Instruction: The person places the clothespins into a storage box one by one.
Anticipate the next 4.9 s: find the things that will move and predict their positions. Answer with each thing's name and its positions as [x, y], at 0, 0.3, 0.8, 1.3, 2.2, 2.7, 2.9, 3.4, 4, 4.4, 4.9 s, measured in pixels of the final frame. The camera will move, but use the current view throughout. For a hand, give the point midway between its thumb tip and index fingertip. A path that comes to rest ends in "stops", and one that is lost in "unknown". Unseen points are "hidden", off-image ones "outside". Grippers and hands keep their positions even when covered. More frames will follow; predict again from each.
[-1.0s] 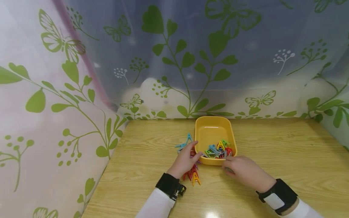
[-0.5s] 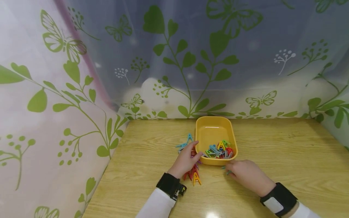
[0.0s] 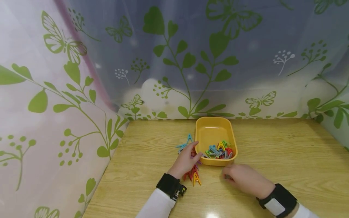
gray clothespin: [226, 176] [220, 171] [223, 150] [221, 152] [221, 154] hidden hidden hidden hidden hidden hidden
orange-yellow clothespin: [196, 179] [196, 179] [196, 179] [196, 179] [196, 179] [196, 179] [196, 179] [196, 179] [197, 183] [199, 178] [205, 158]
right hand: [222, 176] [216, 172] [220, 149] [221, 150] [219, 152] [213, 156] [206, 164] [199, 179] [202, 178] [204, 175] [210, 157]

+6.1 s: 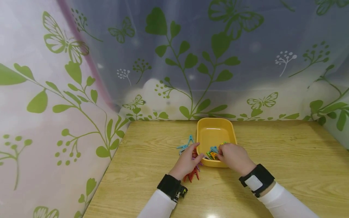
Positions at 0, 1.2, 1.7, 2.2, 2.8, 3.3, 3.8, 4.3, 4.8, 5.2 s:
left hand: [200, 146] [200, 146] [200, 146] [200, 146] [200, 146] [187, 141] [180, 142] [178, 145] stops
right hand: [218, 153] [221, 139] [229, 135] stops

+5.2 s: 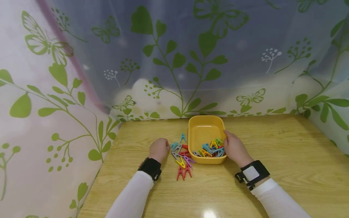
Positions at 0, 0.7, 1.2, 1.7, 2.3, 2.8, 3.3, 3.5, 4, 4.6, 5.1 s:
light blue clothespin: [174, 145] [188, 136] [200, 144] [201, 149] [198, 152] stops
light blue clothespin: [183, 138] [183, 138] [183, 138] [183, 138] [183, 138] [183, 138] [183, 138] [183, 138] [183, 138] [184, 139] [178, 131]
left hand: [169, 146] [183, 136] [193, 143] [194, 147] [192, 144] [175, 137] [179, 142] [180, 144] [181, 143] [179, 142] [175, 134]

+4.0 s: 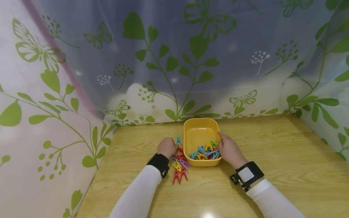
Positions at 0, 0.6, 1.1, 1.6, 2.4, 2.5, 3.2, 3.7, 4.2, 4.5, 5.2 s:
light blue clothespin: [179, 141] [179, 142] [173, 134] [188, 135] [193, 146] [193, 148] stops
left hand: [176, 146] [175, 145] [170, 137] [183, 138] [188, 147] [188, 147] [182, 140] [170, 149] [169, 154] stops

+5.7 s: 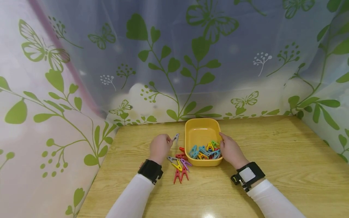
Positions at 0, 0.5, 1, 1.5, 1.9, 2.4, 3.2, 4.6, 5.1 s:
gray clothespin: [175, 139] [192, 142] [194, 150] [195, 150] [194, 151] [194, 151] [194, 151] hidden hidden
gray clothespin: [172, 160] [172, 160] [172, 160] [172, 160] [172, 160] [172, 160] [173, 159] [194, 148] [194, 151]
left hand: [172, 141] [187, 144] [190, 150] [191, 151] [187, 146] [172, 148] [175, 157] [196, 148] [195, 151]

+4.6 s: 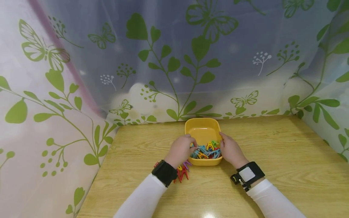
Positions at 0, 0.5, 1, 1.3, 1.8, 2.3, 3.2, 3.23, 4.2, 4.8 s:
yellow clothespin: [179, 168] [179, 168] [179, 168] [179, 168] [179, 168] [178, 165] [175, 158] [174, 157] [194, 152] [195, 154]
left hand: [196, 147] [195, 151] [189, 147] [178, 147] [175, 159] [173, 163] [172, 157] [172, 156] [189, 150] [190, 152]

